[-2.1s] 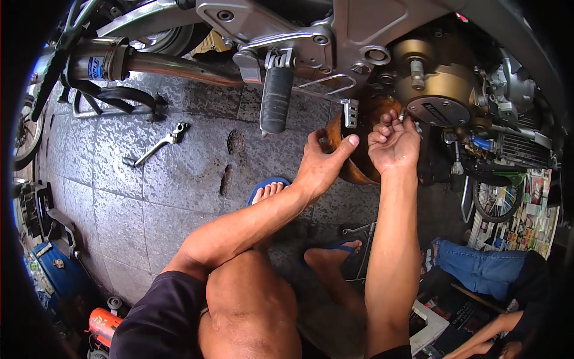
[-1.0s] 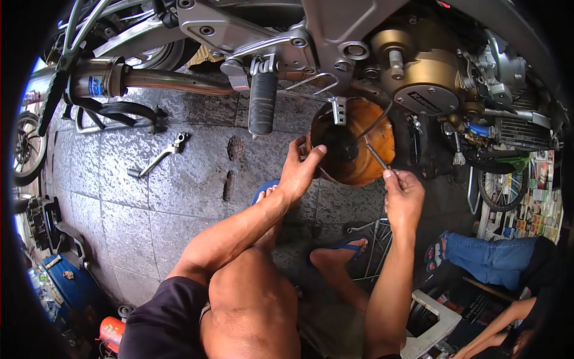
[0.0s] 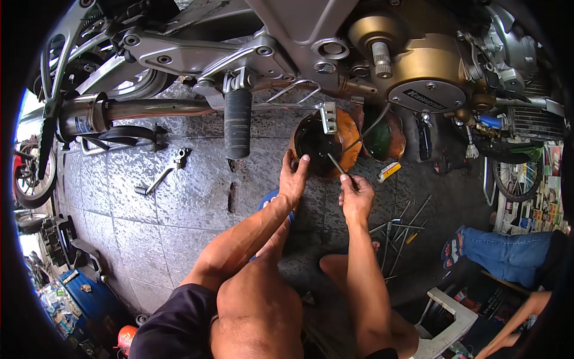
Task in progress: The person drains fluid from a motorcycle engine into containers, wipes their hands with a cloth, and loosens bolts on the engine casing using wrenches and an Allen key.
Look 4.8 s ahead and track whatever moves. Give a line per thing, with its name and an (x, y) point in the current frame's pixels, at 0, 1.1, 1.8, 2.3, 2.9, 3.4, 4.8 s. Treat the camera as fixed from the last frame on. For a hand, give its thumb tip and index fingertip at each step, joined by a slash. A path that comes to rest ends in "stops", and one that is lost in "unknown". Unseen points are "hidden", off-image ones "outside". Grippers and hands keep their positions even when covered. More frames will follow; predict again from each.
long metal bolt: (338, 167) (348, 175) (438, 167) hidden hidden hidden hidden
left hand: (305, 156)/(292, 152) (257, 185)/(257, 183) (231, 226)/(229, 227) (220, 244)/(218, 249) (222, 215)/(216, 217) (360, 297)/(356, 285) (327, 324)/(324, 300)
right hand: (344, 175)/(345, 179) (356, 189)/(353, 193) (438, 168)/(435, 173) (451, 143)/(454, 148) (417, 254)/(408, 257) (363, 291)/(353, 291) (456, 265)/(455, 257)

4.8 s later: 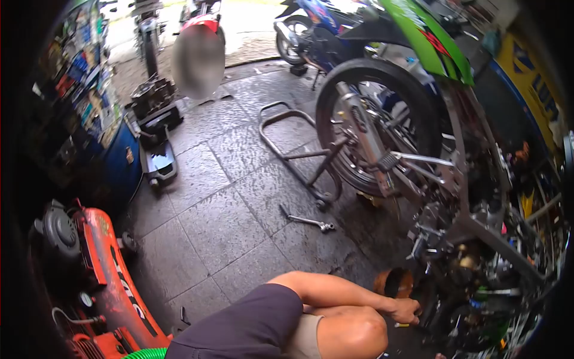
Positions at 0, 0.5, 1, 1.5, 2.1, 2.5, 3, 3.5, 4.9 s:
left hand: (418, 321)/(412, 318) (406, 316)/(402, 313) (353, 279)/(343, 280) unknown
right hand: (440, 354)/(437, 354) (437, 298)/(438, 296) (441, 220)/(435, 220) unknown

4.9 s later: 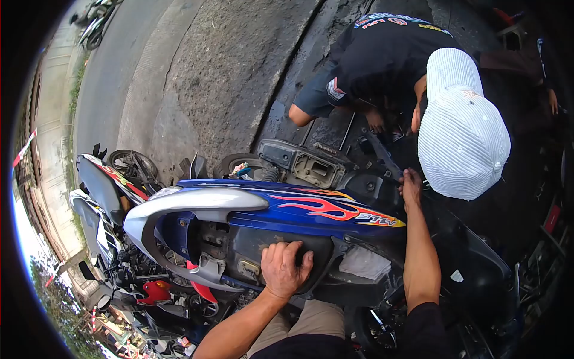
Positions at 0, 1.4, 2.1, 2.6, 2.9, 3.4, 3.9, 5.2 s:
dirty olive cloth rag: hidden (345, 348) outside outside outside outside outside hidden
left hand: (311, 252)/(300, 242) (300, 292)/(301, 270) outside/(304, 358) outside outside outside outside (397, 328)/(400, 326)
right hand: (406, 170)/(407, 169) (343, 358)/(350, 354) outside outside outside outside outside (392, 336)/(390, 336)

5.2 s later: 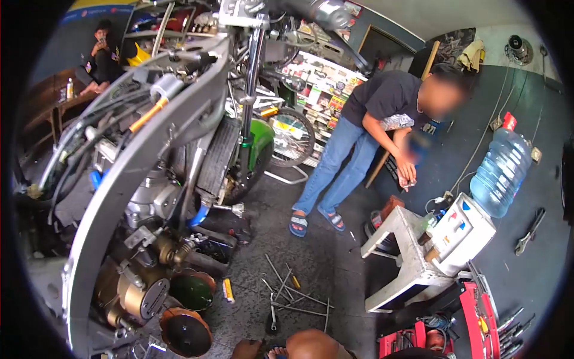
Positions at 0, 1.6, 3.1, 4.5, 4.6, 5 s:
dirty olive cloth rag: hidden (318, 296) (246, 300) (244, 281) (235, 284) (276, 298)
left hand: (267, 353)/(263, 345) (344, 319)/(340, 309) (230, 310)/(248, 293) (255, 282)/(234, 272) (241, 282)/(232, 272) (252, 285)/(274, 272)
right hand: (307, 346)/(314, 347) (295, 267)/(291, 289) (266, 321)/(235, 305) (247, 301)/(241, 271) (249, 310)/(238, 284) (292, 306)/(277, 282)

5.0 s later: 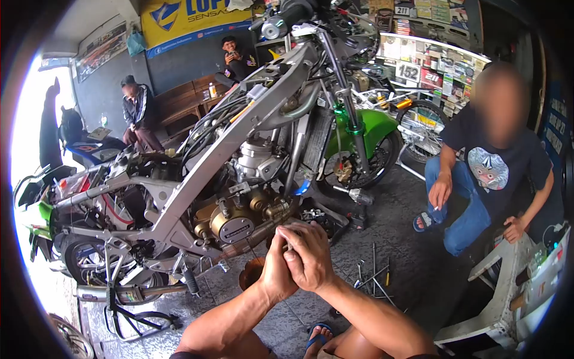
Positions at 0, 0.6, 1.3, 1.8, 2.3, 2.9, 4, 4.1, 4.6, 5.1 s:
dirty olive cloth rag: (289, 244) (290, 240) (309, 258) (292, 257) (263, 256) (171, 235) (136, 223) stops
left hand: (281, 229)/(309, 230) (313, 250)/(302, 235) (307, 249)/(311, 241) (268, 225)/(306, 220) (270, 257)/(305, 238) (162, 245)/(182, 229) (177, 264)/(177, 272) (203, 271)/(200, 278) (254, 294)/(258, 297) (243, 283)/(247, 289)
right hand: (288, 251)/(287, 227) (310, 231)/(308, 219) (311, 233)/(308, 229) (328, 219)/(287, 196) (295, 228)/(300, 197) (168, 267)/(172, 232) (324, 277)/(321, 261) (331, 273)/(328, 258) (334, 270)/(333, 251) (315, 275)/(316, 257)

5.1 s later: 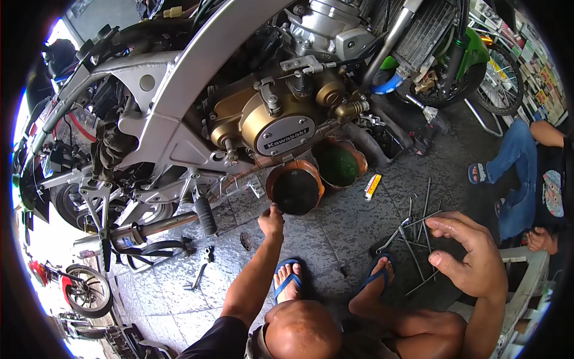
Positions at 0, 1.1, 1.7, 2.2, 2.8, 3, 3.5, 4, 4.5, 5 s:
left hand: (274, 203)/(278, 210) (334, 197)/(335, 200) (333, 174)/(334, 178) (289, 233)/(288, 240) (272, 247)/(273, 261) (262, 260)/(261, 272) (267, 297)/(265, 306) (263, 304)/(260, 312) (269, 266)/(263, 270) (361, 243)/(353, 235)
right hand: (432, 259)/(434, 222) (462, 272)/(458, 265) (413, 265)/(408, 265) (389, 250)/(385, 250) (398, 285)/(391, 291) (406, 286)/(399, 293) (412, 232)/(411, 237) (397, 203)/(403, 207) (412, 226)/(412, 224) (367, 236)/(368, 229)

